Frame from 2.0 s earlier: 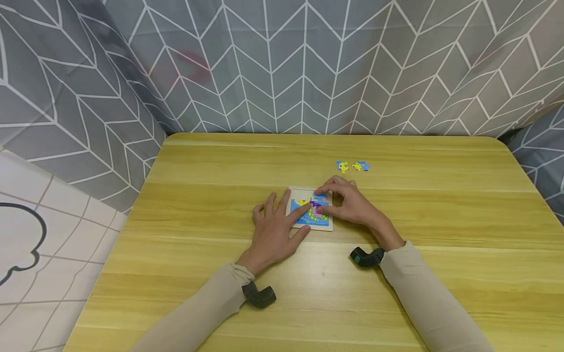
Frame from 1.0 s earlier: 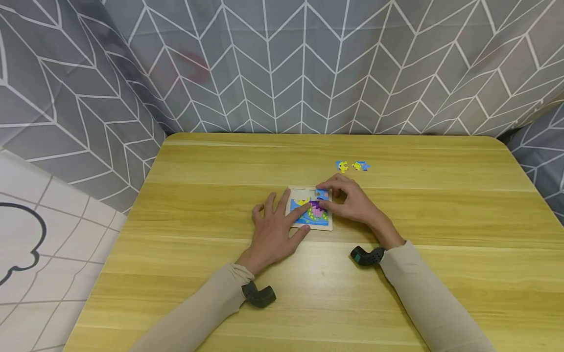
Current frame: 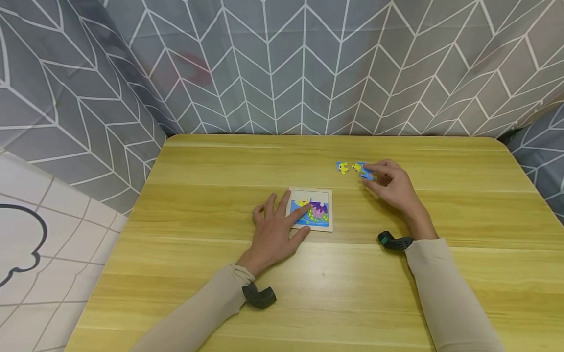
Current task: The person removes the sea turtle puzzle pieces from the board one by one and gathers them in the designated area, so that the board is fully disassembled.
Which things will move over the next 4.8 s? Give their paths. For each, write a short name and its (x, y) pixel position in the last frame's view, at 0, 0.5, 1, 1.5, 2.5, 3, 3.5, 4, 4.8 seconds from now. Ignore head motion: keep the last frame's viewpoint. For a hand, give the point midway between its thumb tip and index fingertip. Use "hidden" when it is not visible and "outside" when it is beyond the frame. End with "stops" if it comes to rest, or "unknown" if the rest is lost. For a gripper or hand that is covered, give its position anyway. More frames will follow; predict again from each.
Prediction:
blue puzzle piece with purple tab: (368, 175) (377, 173) (381, 173) (381, 170) stops
right hand: (362, 174) (373, 172) (377, 172) (377, 170) (377, 169) (377, 169) (378, 168) (378, 168) (362, 172)

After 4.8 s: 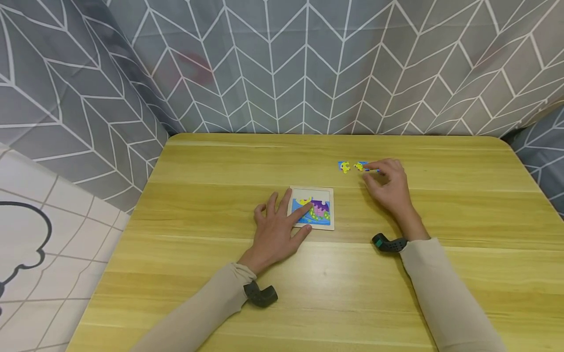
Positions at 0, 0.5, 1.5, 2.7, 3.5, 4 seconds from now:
right hand: (364, 172) (331, 189) (318, 203) (318, 201) (306, 196) (303, 198)

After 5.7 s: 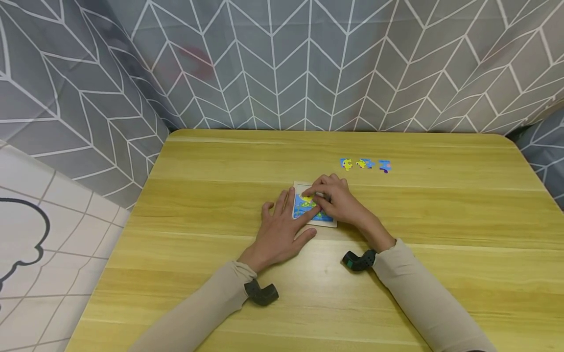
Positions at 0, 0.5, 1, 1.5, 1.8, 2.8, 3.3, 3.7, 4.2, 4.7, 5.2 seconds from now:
blue and yellow puzzle piece: (302, 200) (302, 201) (303, 201) (303, 200) (302, 200) (302, 201) (301, 201) (301, 201) (301, 200) (303, 198) (317, 186)
right hand: (306, 198) (305, 198) (305, 197) (306, 197) (306, 197) (301, 202) (299, 203) (298, 202) (299, 203) (301, 199) (315, 186)

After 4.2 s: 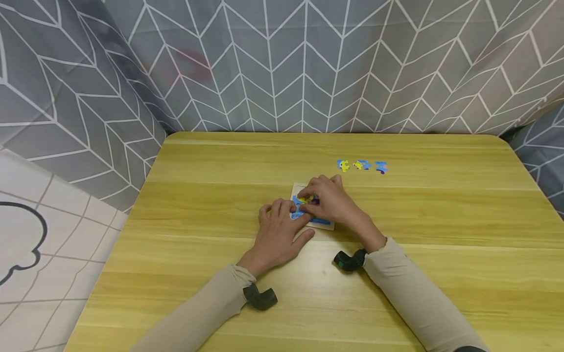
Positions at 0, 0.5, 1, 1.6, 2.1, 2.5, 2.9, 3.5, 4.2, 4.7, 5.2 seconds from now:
blue and yellow puzzle piece: (299, 201) (300, 199) (314, 187) (336, 171) (346, 175) (347, 179) (346, 179) (346, 179) (345, 182) (344, 182) hidden
right hand: (297, 204) (299, 200) (312, 187) (334, 175) (345, 177) (346, 180) (345, 181) (345, 181) (344, 183) (338, 183) (315, 195)

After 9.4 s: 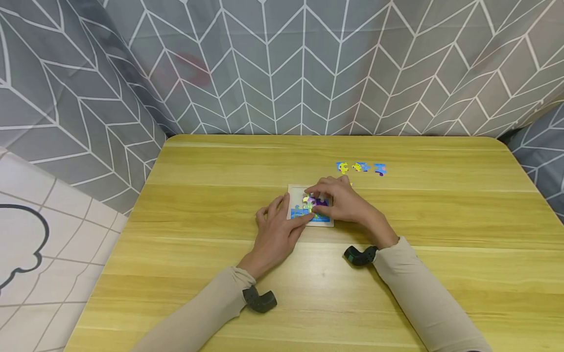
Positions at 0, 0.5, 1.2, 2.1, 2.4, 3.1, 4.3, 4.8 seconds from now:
yellow, green and purple puzzle piece: (309, 202) (310, 203) (310, 203) (314, 197) (322, 190) (358, 183) (363, 184) (363, 184)
right hand: (306, 202) (307, 203) (308, 203) (313, 196) (324, 191) (360, 185) stops

